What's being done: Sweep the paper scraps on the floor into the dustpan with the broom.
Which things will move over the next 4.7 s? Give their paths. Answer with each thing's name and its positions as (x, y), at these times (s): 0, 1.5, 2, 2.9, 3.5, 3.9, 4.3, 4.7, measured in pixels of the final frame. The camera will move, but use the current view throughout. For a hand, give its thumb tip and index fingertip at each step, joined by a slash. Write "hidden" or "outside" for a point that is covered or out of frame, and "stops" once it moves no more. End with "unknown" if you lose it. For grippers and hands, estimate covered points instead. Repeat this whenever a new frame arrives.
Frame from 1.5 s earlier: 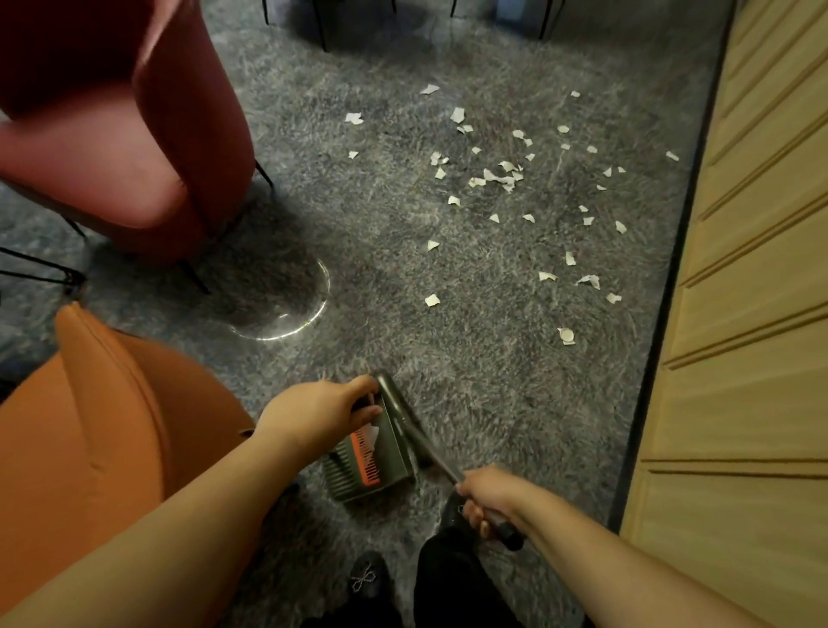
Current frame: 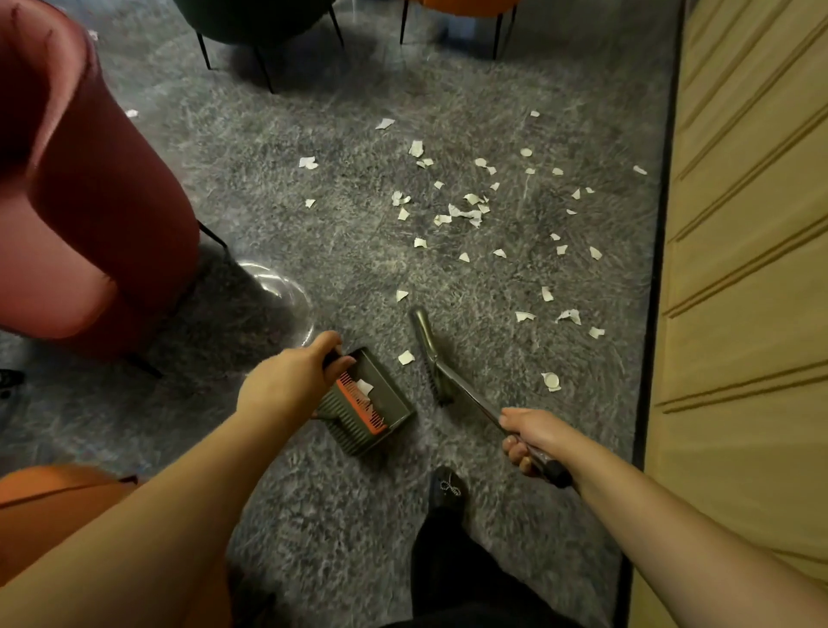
green broom with metal handle: (444, 370) (423, 305) (596, 310) (652, 315) (654, 274) (681, 253) (703, 244) (677, 229)
green dustpan with orange comb: (362, 404) (358, 316) (538, 283) (650, 277) (622, 248) (585, 211) (606, 186) (622, 170)
left hand: (347, 355)/(333, 340) (362, 264)/(357, 257) (532, 251)/(530, 239) (675, 241)/(667, 230) (627, 202)/(618, 195) (603, 165)/(594, 160) (625, 146)/(615, 142) (634, 136)/(620, 132)
right hand: (503, 421)/(497, 409) (483, 355)/(481, 349) (631, 371)/(630, 368) (685, 359)/(670, 356) (693, 325)/(684, 326) (711, 295)/(706, 299) (737, 274)/(727, 280) (708, 260)/(691, 266)

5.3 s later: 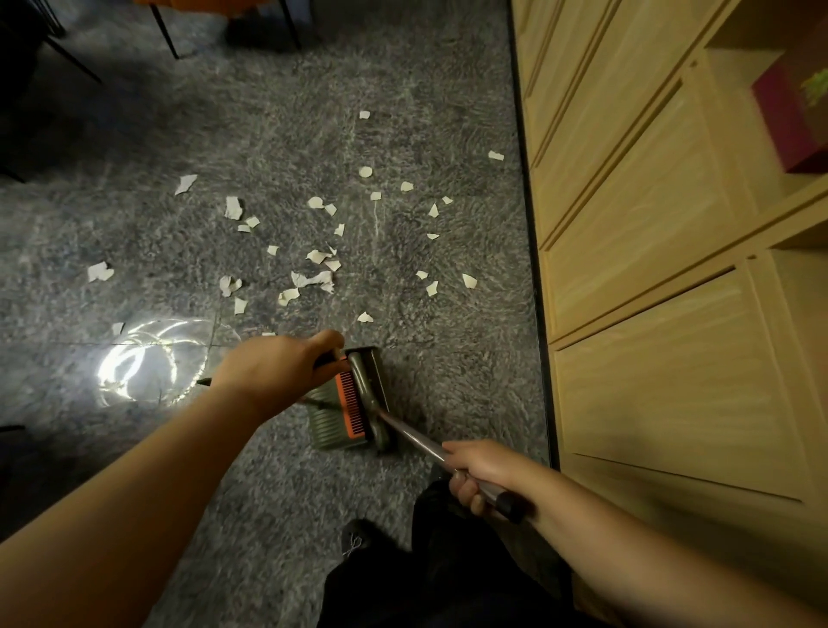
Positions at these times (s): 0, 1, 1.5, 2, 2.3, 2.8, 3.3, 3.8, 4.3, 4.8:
green broom with metal handle: (392, 421) (202, 446) (154, 341) (129, 385) (66, 469) (62, 447) (177, 336) (259, 280) (188, 309) (63, 368)
green dustpan with orange comb: (347, 403) (30, 591) (0, 501) outside outside outside (9, 415) (44, 355) (24, 346) outside
left hand: (337, 361)/(330, 340) outside outside outside outside outside outside (1, 285)/(1, 280) outside outside
right hand: (451, 462)/(441, 439) (268, 467)/(276, 440) (206, 353)/(209, 345) (172, 397)/(176, 397) (114, 450)/(123, 445) (127, 451)/(142, 431) (215, 361)/(231, 346) (281, 309)/(286, 309) (212, 345)/(211, 340) (106, 376)/(126, 379)

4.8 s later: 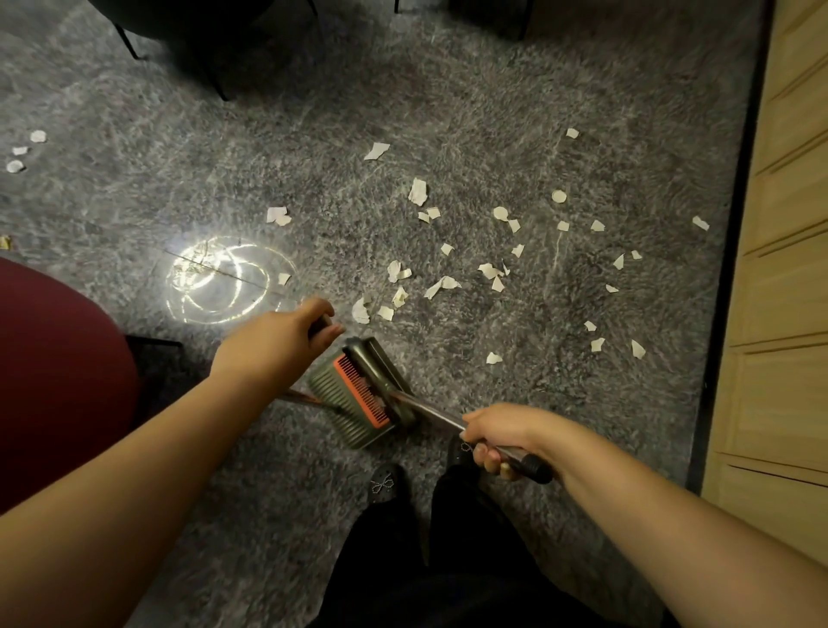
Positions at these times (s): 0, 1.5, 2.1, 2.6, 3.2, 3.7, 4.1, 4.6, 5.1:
green broom with metal handle: (405, 399) (459, 199) (365, 242) (312, 270) (280, 234) (276, 167) (233, 114) (201, 136) (196, 195)
green dustpan with orange comb: (360, 394) (299, 239) (286, 236) (257, 265) (181, 273) (139, 209) (125, 185) (93, 170) (61, 200)
left hand: (337, 326)/(324, 311) (268, 185)/(258, 175) (262, 177)/(250, 172) (231, 210)/(222, 200) (116, 214)/(109, 211) (86, 157)/(77, 157) (59, 146)/(52, 151) (38, 147)/(35, 150) (17, 148)/(22, 151)
right hand: (468, 435)/(457, 429) (489, 229)/(480, 229) (408, 272)/(398, 274) (374, 279)/(364, 275) (334, 263)/(340, 252) (325, 180)/(329, 177) (284, 127)/(287, 128) (256, 153)/(254, 154) (246, 220)/(251, 218)

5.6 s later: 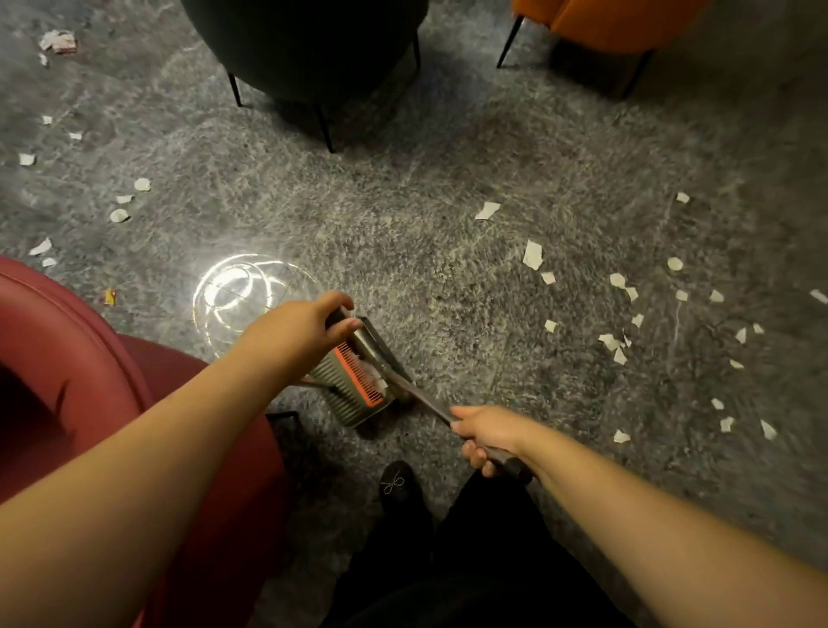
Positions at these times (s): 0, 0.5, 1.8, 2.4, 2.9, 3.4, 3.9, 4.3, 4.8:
green broom with metal handle: (399, 381) (435, 365) (472, 375) (735, 340) outside (753, 310) (697, 298) (699, 276) (716, 231)
green dustpan with orange comb: (356, 379) (359, 377) (428, 381) (669, 324) (730, 277) (734, 265) (680, 266) (652, 253) (600, 183)
left hand: (354, 316)/(347, 302) (335, 308)/(328, 294) (425, 322)/(414, 299) (691, 262)/(671, 240) (755, 218)/(724, 205) (750, 203)/(712, 193) (696, 218)/(673, 204) (650, 187)/(627, 177) (603, 111)/(578, 104)
right hand: (457, 428)/(450, 408) (503, 416)/(495, 394) (535, 455)/(530, 430) (790, 414)/(777, 400) outside (768, 357)/(745, 346) (743, 333)/(724, 316) (752, 320)/(736, 311) (754, 265)/(741, 262)

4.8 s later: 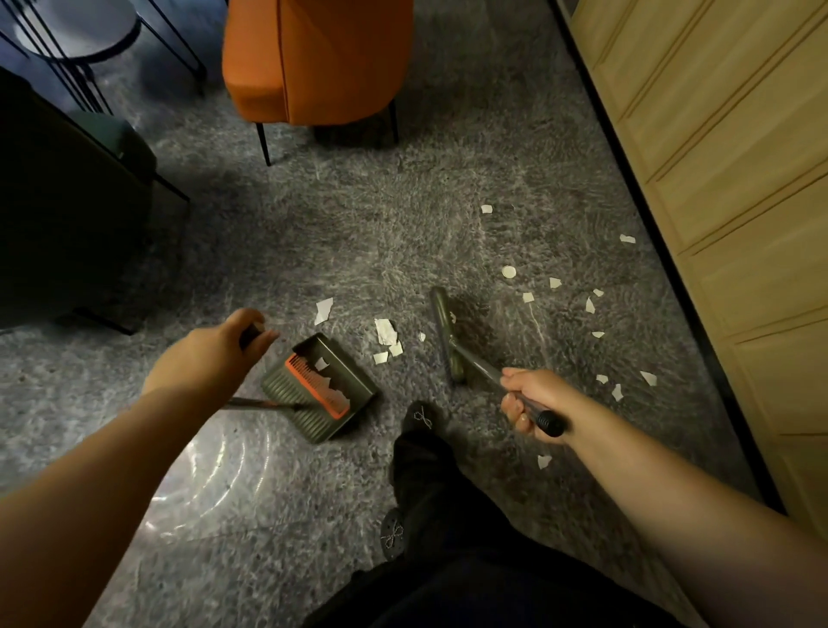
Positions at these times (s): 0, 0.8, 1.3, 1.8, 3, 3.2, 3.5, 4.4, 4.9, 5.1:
green broom with metal handle: (463, 352) (434, 285) (310, 338) (291, 324) (304, 278) (317, 279) (346, 277) (201, 327) (279, 319) (312, 326)
green dustpan with orange comb: (320, 387) (298, 297) (255, 313) (214, 327) (202, 276) (207, 279) (205, 283) (134, 314) (151, 311) (194, 301)
pointed white paper scrap: (323, 309) (323, 309) (323, 309) (222, 256) (252, 258) (252, 258) (252, 258) (214, 276) (190, 287) (231, 277)
left hand: (274, 331)/(256, 318) (260, 253)/(250, 241) (245, 256)/(237, 249) (177, 272)/(173, 261) (181, 231)/(174, 227) (182, 233)/(176, 229) (173, 238)/(177, 230) (137, 243)/(143, 235) (146, 251)/(158, 238) (189, 249)/(201, 235)
right hand: (504, 381)/(499, 368) (461, 319)/(457, 318) (352, 362)/(345, 360) (345, 345)/(348, 338) (355, 294)/(356, 286) (366, 300)/(373, 290) (381, 305)/(392, 298) (247, 371)/(262, 360) (301, 373)/(322, 363) (326, 382)/(349, 372)

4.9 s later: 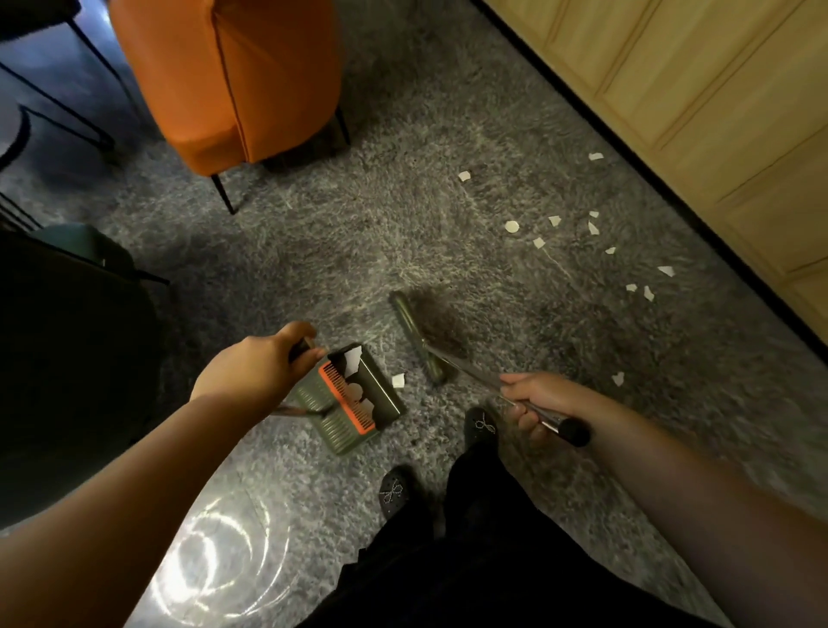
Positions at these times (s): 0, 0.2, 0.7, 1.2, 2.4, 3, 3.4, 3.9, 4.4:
green broom with metal handle: (439, 354) (473, 346) (491, 335) (419, 368) (530, 233) (608, 146) (569, 93) (516, 50) (546, 70)
green dustpan with orange comb: (347, 399) (382, 371) (396, 355) (356, 370) (454, 220) (532, 101) (512, 41) (482, 5) (533, 3)
pointed white paper scrap: (352, 360) (385, 333) (398, 321) (358, 337) (449, 199) (525, 91) (509, 37) (479, 3) (528, 3)
left hand: (320, 343)/(308, 325) (361, 322)/(349, 304) (340, 303)/(330, 282) (338, 326)/(325, 309) (417, 177)/(406, 168) (507, 48)/(489, 44) outside outside outside
right hand: (503, 393)/(498, 376) (531, 390)/(527, 373) (539, 371)/(536, 358) (456, 404)/(450, 409) (586, 282)/(572, 274) (652, 180)/(648, 184) (605, 121)/(603, 130) (545, 82)/(539, 81) (580, 96)/(570, 103)

